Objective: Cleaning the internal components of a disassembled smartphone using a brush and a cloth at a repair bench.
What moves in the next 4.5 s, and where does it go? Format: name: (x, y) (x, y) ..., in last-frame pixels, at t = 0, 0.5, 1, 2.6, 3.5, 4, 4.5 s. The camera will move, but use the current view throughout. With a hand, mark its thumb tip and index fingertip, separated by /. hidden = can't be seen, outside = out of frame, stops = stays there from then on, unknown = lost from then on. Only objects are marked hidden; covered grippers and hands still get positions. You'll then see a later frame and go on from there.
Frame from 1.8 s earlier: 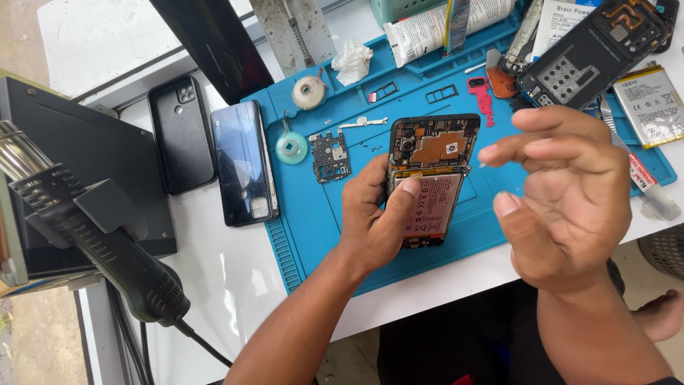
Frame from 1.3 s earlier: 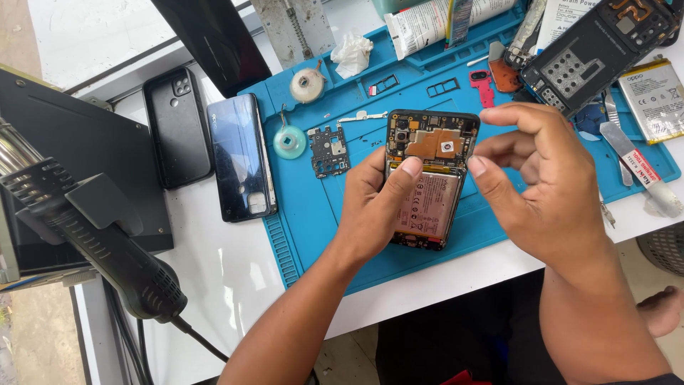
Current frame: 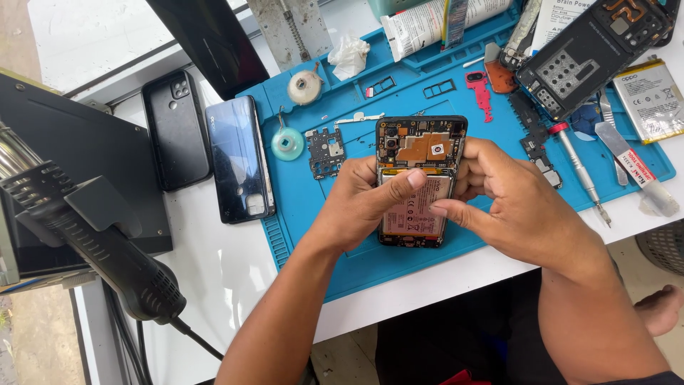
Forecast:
opened smartphone with exposed battery: (418, 181) (414, 180) (414, 180) (409, 183) (408, 189) (403, 198) (402, 184)
left hand: (420, 175)/(432, 170) (422, 174)/(422, 173) (420, 171)/(423, 169) (416, 175)/(389, 198) (412, 173)/(413, 178) (407, 182)/(413, 191) (400, 169)/(413, 168)

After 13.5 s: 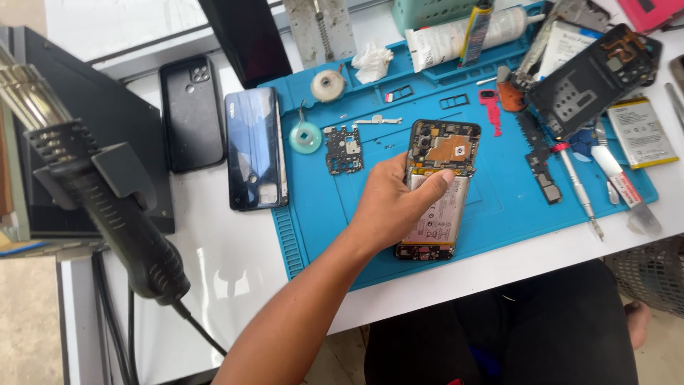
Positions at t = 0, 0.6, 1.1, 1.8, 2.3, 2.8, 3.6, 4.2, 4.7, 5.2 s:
opened smartphone with exposed battery: (436, 189) (433, 187) (432, 186) (429, 198) (426, 202) (426, 200) (431, 203) stops
yellow toothbrush: hidden hidden (579, 79) (532, 182) (501, 179) (535, 180) (500, 182) (520, 189) (498, 184) (524, 191)
left hand: (450, 173)/(447, 173) (442, 173)/(442, 172) (441, 172)/(442, 165) (440, 179)/(443, 177) (434, 182)/(442, 181) (432, 182)/(441, 177) (440, 189)/(440, 191) (445, 187)/(444, 190) stops

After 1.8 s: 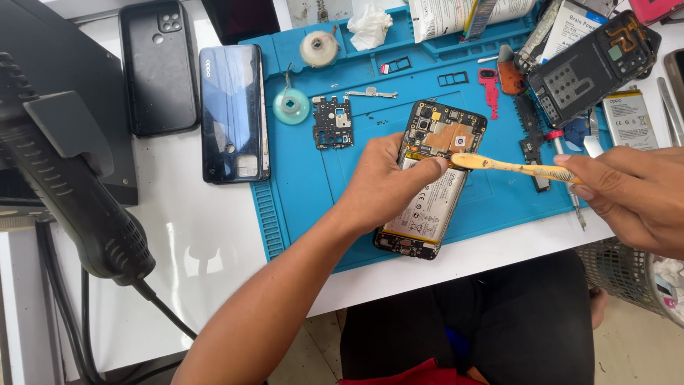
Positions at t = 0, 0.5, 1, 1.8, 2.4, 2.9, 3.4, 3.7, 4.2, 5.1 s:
yellow toothbrush: (531, 170) (503, 165) (533, 169) (502, 168) (520, 177) (498, 170) (522, 179) (483, 174) (536, 189) (527, 185)
left hand: (446, 160)/(446, 159) (439, 163)/(445, 163) (436, 163)/(444, 159) (444, 171)/(443, 174) (449, 170)/(446, 173) (447, 169)/(447, 170) (447, 167)/(444, 168) (445, 169)/(449, 169) (448, 171)/(445, 173) (446, 166)/(445, 167)
right hand: (584, 191)/(559, 153) (551, 188)/(527, 149) (589, 192)/(562, 153) (551, 190)/(526, 155) (566, 199)/(540, 165) (539, 191)/(522, 159) (560, 199)/(542, 170) (524, 194)/(510, 165) (566, 209)/(552, 178) (569, 220)/(554, 180)

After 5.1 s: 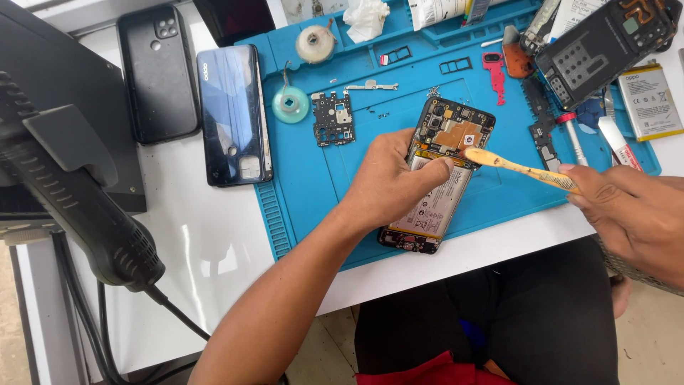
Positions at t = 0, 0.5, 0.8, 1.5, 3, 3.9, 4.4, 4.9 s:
yellow toothbrush: (538, 174) (479, 162) (519, 173) (509, 172) (525, 185) (501, 174) (487, 170) (541, 183)
right hand: (584, 208)/(566, 168) (527, 188)/(508, 156) (563, 205)/(544, 163) (555, 204)/(540, 164) (563, 213)/(551, 178) (541, 199)/(526, 169) (528, 198)/(513, 164) (577, 213)/(570, 176)

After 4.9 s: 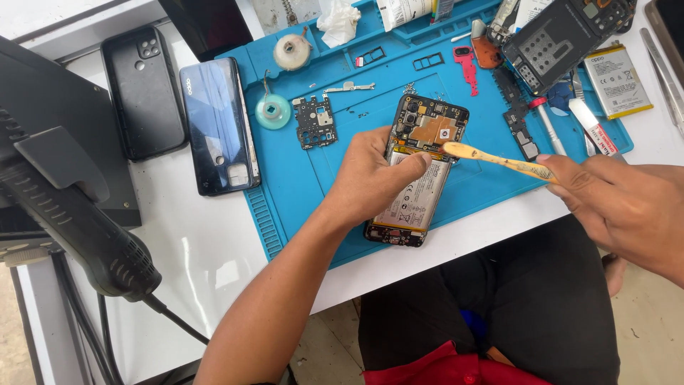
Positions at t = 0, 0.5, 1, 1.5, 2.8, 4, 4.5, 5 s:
yellow toothbrush: (517, 166) (466, 160) (505, 168) (477, 166) (503, 174) hidden hidden hidden
left hand: (425, 155)/(432, 148) (429, 159)/(429, 157) (433, 157)/(429, 158) (428, 160)/(430, 157) (430, 163)/(425, 166) (428, 162)/(425, 166) (428, 167)/(432, 162) (432, 148)/(428, 153)
right hand: (553, 192)/(543, 156) (510, 182)/(493, 154) (543, 198)/(525, 155) (516, 190)/(501, 159) (554, 217)/(539, 178) unknown

